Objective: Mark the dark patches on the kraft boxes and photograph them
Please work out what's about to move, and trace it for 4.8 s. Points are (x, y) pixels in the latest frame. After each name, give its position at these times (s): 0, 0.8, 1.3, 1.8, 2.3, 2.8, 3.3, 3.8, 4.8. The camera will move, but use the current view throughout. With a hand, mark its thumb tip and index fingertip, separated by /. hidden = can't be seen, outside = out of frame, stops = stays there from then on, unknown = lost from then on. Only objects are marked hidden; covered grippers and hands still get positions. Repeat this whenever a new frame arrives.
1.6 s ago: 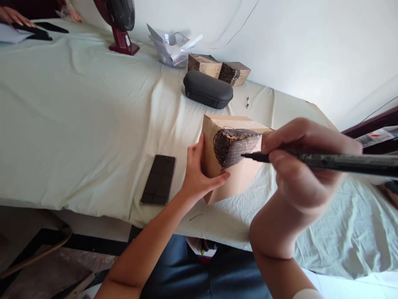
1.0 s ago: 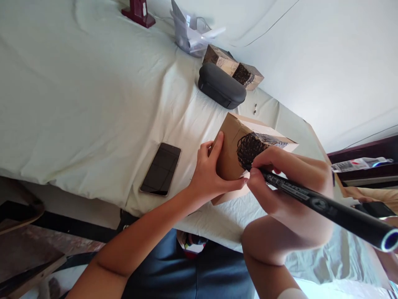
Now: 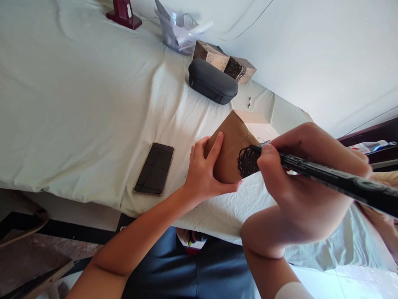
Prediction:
large kraft box with a blackened corner: (240, 148) (240, 146) (239, 146) (241, 147) (241, 148) (235, 149) (230, 147) (216, 141) (216, 139)
black marker pen: (323, 174) (340, 145) (348, 140) (357, 128) (344, 124) (348, 134) (388, 188) (257, 176) (242, 171)
left hand: (238, 182)/(221, 132) (233, 181)/(219, 130) (232, 182)/(219, 130) (232, 182)/(218, 130) (230, 182)/(218, 130) (227, 179)/(211, 131) (219, 172)/(200, 129) (211, 165)/(185, 124) (212, 162)/(189, 125)
right hand: (262, 148)/(274, 168) (286, 131)/(288, 148) (281, 129)/(292, 145) (286, 121)/(296, 142) (285, 120)/(292, 140) (285, 133)/(292, 146) (354, 169)/(328, 160) (252, 177)/(253, 170) (244, 175)/(243, 165)

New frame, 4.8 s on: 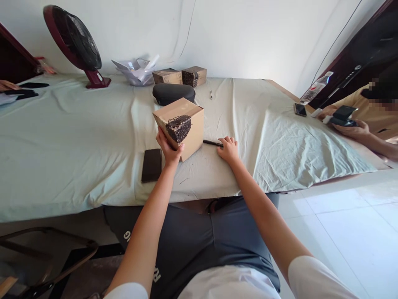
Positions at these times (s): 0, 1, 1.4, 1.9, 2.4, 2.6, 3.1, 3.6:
large kraft box with a blackened corner: (180, 128) (189, 135) (188, 136) (189, 137) (191, 136) (192, 134) (192, 136) (188, 140)
black smartphone in a clear case: (151, 165) (155, 165) (150, 162) (159, 138) (168, 147) (150, 153) (145, 159) (147, 157)
left hand: (185, 144)/(159, 127) (167, 152)/(163, 147) (160, 157)/(136, 148) (172, 140)/(131, 106) (180, 147)/(141, 114) (161, 151)/(134, 134) (160, 146)/(164, 141) (154, 159)/(163, 139)
right hand: (220, 147)/(218, 141) (201, 150)/(201, 132) (200, 151)/(201, 132) (201, 150)/(201, 132) (201, 150)/(201, 133) (203, 148)/(202, 133) (206, 145)/(201, 136) (207, 145)/(199, 142)

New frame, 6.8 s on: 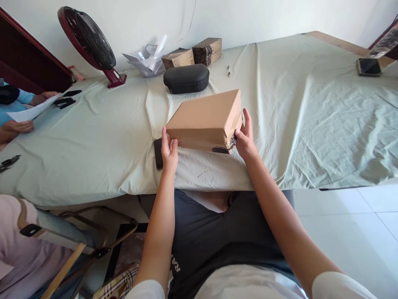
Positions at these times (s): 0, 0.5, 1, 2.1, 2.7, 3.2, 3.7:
large kraft box with a blackened corner: (206, 121) (210, 118) (218, 119) (213, 127) (210, 130) (208, 130) (210, 126)
left hand: (176, 140)/(161, 125) (193, 157)/(167, 127) (193, 158)/(187, 133) (202, 140)/(182, 109) (202, 130)/(189, 114) (199, 124)/(183, 106) (197, 117)/(180, 97)
right hand: (237, 130)/(239, 107) (232, 136)/(226, 120) (230, 141)/(224, 122) (227, 142)/(222, 129) (226, 140)/(220, 129) (225, 135)/(220, 124) (227, 132)/(222, 122)

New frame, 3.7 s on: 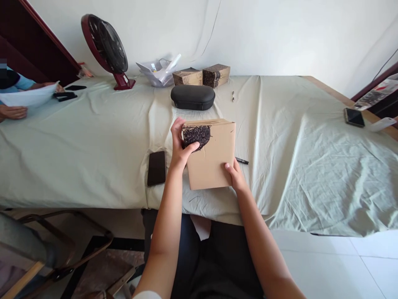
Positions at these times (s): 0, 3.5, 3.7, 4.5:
large kraft box with a blackened corner: (210, 154) (207, 141) stops

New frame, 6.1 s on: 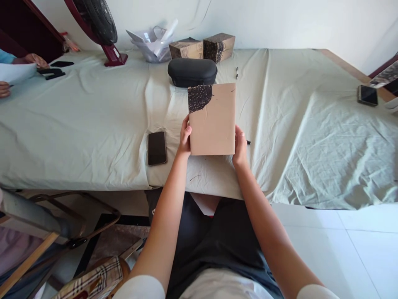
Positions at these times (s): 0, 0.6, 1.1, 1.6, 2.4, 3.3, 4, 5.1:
large kraft box with a blackened corner: (212, 120) (209, 121) (209, 120) (207, 122) (218, 117) (210, 96) (208, 121) (205, 129)
black smartphone in a clear case: (157, 148) (157, 148) (157, 148) (153, 148) (171, 131) (178, 136) (156, 143) (152, 145)
left hand: (188, 126)/(193, 115) (185, 126)/(190, 115) (183, 126)/(189, 117) (166, 144)/(145, 135) (202, 138)/(161, 108) (214, 142)/(173, 109) (170, 135)/(160, 130) (182, 155)/(178, 123)
right hand: (238, 134)/(230, 124) (231, 142)/(226, 142) (220, 142)/(223, 125) (220, 141)/(225, 124) (219, 142)/(223, 126) (221, 141)/(223, 128) (220, 142)/(224, 127) (223, 143)/(220, 130)

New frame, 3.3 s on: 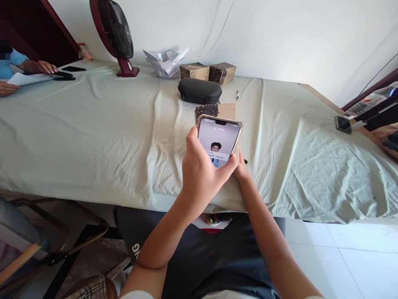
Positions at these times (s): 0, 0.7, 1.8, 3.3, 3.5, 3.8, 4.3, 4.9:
large kraft box with a blackened corner: (221, 114) (217, 134) (216, 141) (214, 144) (211, 145) (219, 147) (224, 144) (232, 138)
black smartphone in a clear case: (216, 147) (167, 151) stops
left hand: (232, 153)/(203, 124) (179, 144)/(168, 139) (196, 163)/(192, 134) unknown
right hand: (229, 153)/(229, 142) (228, 154)/(230, 140) (232, 155)/(227, 143) (244, 153)/(243, 156) (241, 153)/(242, 154) (250, 149)/(251, 140) (260, 145)/(248, 139) (249, 156)/(243, 145)

